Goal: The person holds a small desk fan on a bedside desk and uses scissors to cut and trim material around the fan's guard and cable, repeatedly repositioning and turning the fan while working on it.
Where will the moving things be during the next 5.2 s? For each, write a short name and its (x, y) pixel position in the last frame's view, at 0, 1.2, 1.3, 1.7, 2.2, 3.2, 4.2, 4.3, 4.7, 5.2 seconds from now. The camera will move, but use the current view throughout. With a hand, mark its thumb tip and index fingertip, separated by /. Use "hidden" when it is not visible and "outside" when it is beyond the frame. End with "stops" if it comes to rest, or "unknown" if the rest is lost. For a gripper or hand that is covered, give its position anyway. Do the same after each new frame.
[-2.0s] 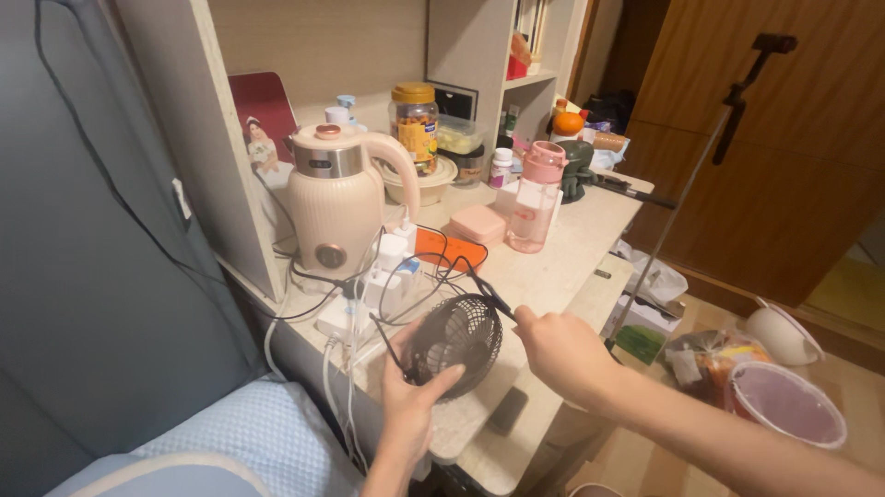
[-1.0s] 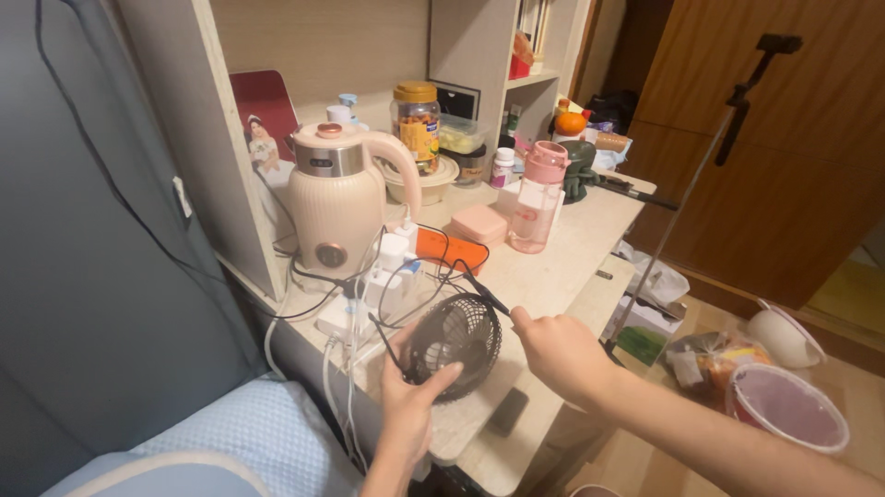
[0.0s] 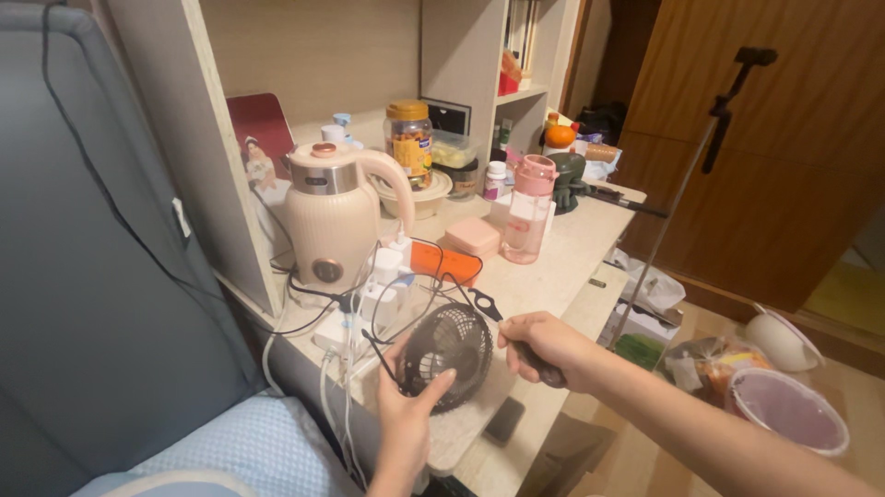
small black desk fan: (445, 356) (445, 349) (449, 350) (452, 353) (454, 356) (472, 366) (447, 353) (456, 351) (449, 338) (456, 340)
black-handled scissors: (509, 331) (500, 334) (501, 336) (502, 354) (506, 360) (544, 333) (523, 343) (521, 343) (523, 345) (514, 349)
left hand: (453, 377)/(418, 335) (428, 362)/(368, 335) (430, 362)/(370, 332) (434, 361)/(375, 330) (437, 363)/(378, 332) (479, 407)/(465, 379) (465, 370)/(388, 331) (469, 376)/(394, 321) (445, 386)/(404, 326) (428, 396)/(420, 328)
right hand: (503, 324)/(504, 344) (499, 352)/(492, 333) (494, 360)/(492, 336) (488, 364)/(490, 345) (493, 370)/(491, 350) (546, 348)/(537, 324) (528, 358)/(517, 335) (527, 360)/(518, 338) (531, 360)/(527, 342) (522, 363)/(517, 342)

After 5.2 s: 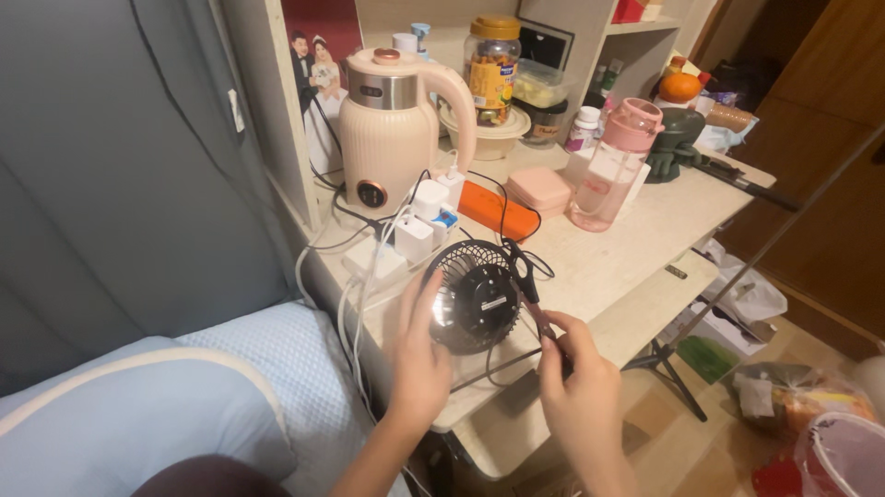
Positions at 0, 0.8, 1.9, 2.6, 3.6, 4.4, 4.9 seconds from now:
small black desk fan: (474, 295) (470, 295) (460, 301) (497, 280) (451, 275) (471, 288) (465, 293)
black-handled scissors: (541, 322) (558, 322) (569, 322) (572, 327) (553, 324) (557, 374) (546, 374)
left hand: (429, 348)/(435, 272) (433, 344)/(414, 273) (423, 340)/(410, 274) (487, 334)/(476, 256) (480, 291)/(414, 215) (501, 319)/(429, 241) (492, 327)/(423, 249)
right hand: (546, 341)/(547, 314) (558, 344)/(563, 317) (564, 347)/(569, 317) (547, 344)/(547, 325) (550, 344)/(538, 322) (553, 395)/(574, 336) (544, 395)/(558, 338)

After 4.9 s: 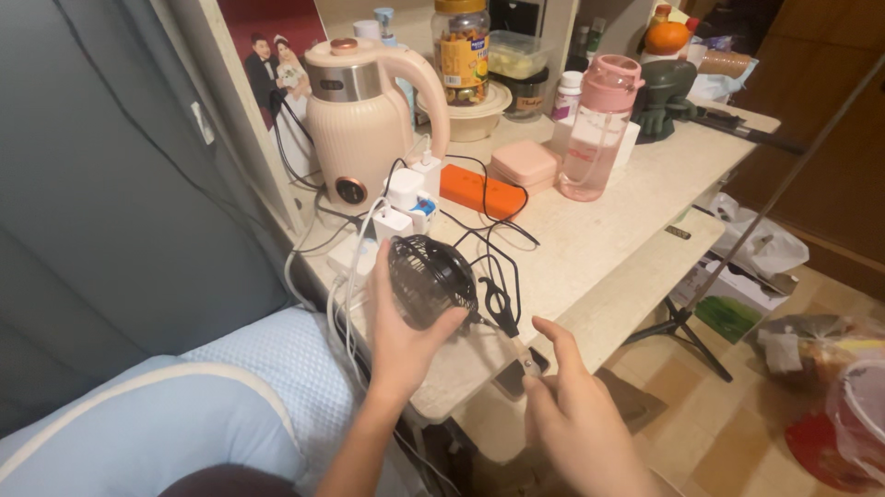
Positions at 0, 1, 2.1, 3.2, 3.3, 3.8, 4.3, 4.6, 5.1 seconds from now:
black-handled scissors: (526, 356) (516, 362) (500, 329) (507, 351) stops
left hand: (464, 313)/(385, 241) (457, 313)/(380, 242) (445, 305)/(366, 249) (450, 309)/(368, 251) (451, 311)/(369, 251) stops
right hand: (523, 379)/(536, 317) (513, 384)/(522, 325) (519, 367)/(508, 323) (519, 369)/(502, 371) stops

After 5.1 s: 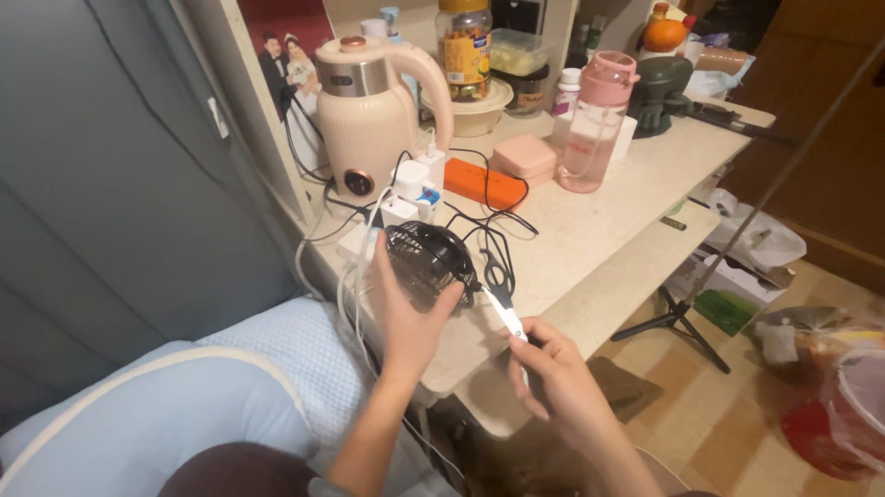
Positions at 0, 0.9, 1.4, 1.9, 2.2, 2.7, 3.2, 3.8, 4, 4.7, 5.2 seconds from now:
small black desk fan: (430, 265) (433, 265) (432, 264) (431, 265) (434, 265) (431, 264) (437, 264) (459, 270) (461, 271) (476, 270) (478, 271)
black-handled scissors: (513, 324) (520, 325) (519, 324) (521, 320) (521, 324) (520, 318) (527, 317) (548, 305) (541, 311) (527, 287) (527, 294)
left hand: (459, 290)/(382, 234) (463, 290)/(387, 231) (460, 292)/(384, 232) (461, 289)/(384, 232) (462, 292)/(386, 232) (461, 290)/(383, 232) (447, 286)/(386, 234) (459, 291)/(411, 233) (469, 303)/(421, 239) (484, 298)/(445, 239) (484, 298)/(445, 238)
right hand: (516, 341)/(502, 341) (526, 338)/(520, 349) (522, 340)/(519, 350) (524, 338)/(531, 335) (525, 338)/(525, 347) (524, 336)/(529, 333) (527, 336)/(527, 342) (544, 322)/(542, 330) (538, 326)/(535, 327) (532, 307)/(537, 305) (529, 310)/(535, 305)

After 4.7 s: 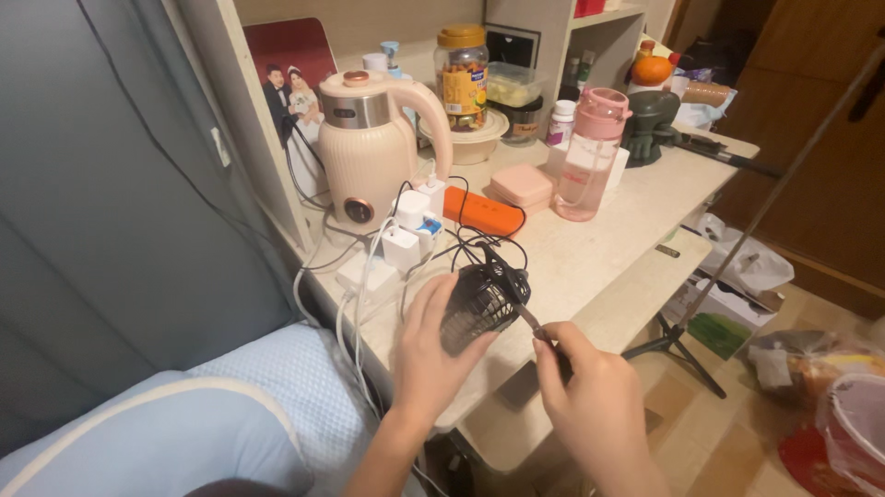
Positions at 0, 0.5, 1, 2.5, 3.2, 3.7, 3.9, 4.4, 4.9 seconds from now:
small black desk fan: (483, 306) (484, 307) (506, 324) (489, 315) (488, 312) (476, 302) stops
black-handled scissors: (534, 324) (534, 331) (523, 319) (549, 352) (538, 341) (535, 353) (534, 357) stops
left hand: (490, 334)/(452, 275) (490, 334)/(452, 274) (497, 358)/(485, 294) (501, 351)/(470, 287) (494, 347)/(461, 284) (475, 343)/(456, 297) stops
right hand: (539, 345)/(544, 342) (536, 347)/(542, 342) (541, 333)/(518, 338) (550, 370)/(540, 374) (546, 366)/(533, 373) (531, 369)/(538, 365) (528, 369)/(535, 362) (521, 376)/(518, 388) (537, 373)/(523, 395)

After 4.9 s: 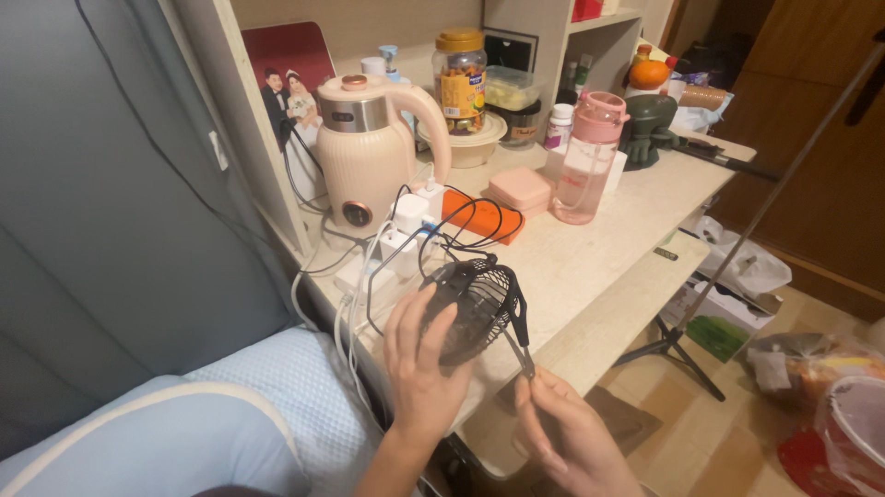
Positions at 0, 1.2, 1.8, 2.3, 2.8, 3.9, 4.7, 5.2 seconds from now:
small black desk fan: (469, 309) (478, 310) (481, 312) (475, 311) (473, 315) (477, 316) (433, 289) (432, 303)
black-handled scissors: (527, 363) (532, 357) (531, 356) (520, 354) (519, 351) (526, 344) (564, 346) (507, 371)
left hand: (471, 346)/(449, 305) (485, 345)/(455, 295) (488, 346)/(455, 295) (485, 343)/(445, 292) (484, 341)/(447, 291) (489, 344)/(452, 291) (402, 302)/(390, 278) (411, 324)/(417, 299)
right hand: (535, 377)/(522, 399) (527, 374)/(521, 391) (527, 374)/(521, 391) (516, 365)/(525, 370) (515, 362)/(524, 374) (521, 355)/(528, 368) (562, 367)/(548, 368) (506, 392)/(498, 398)

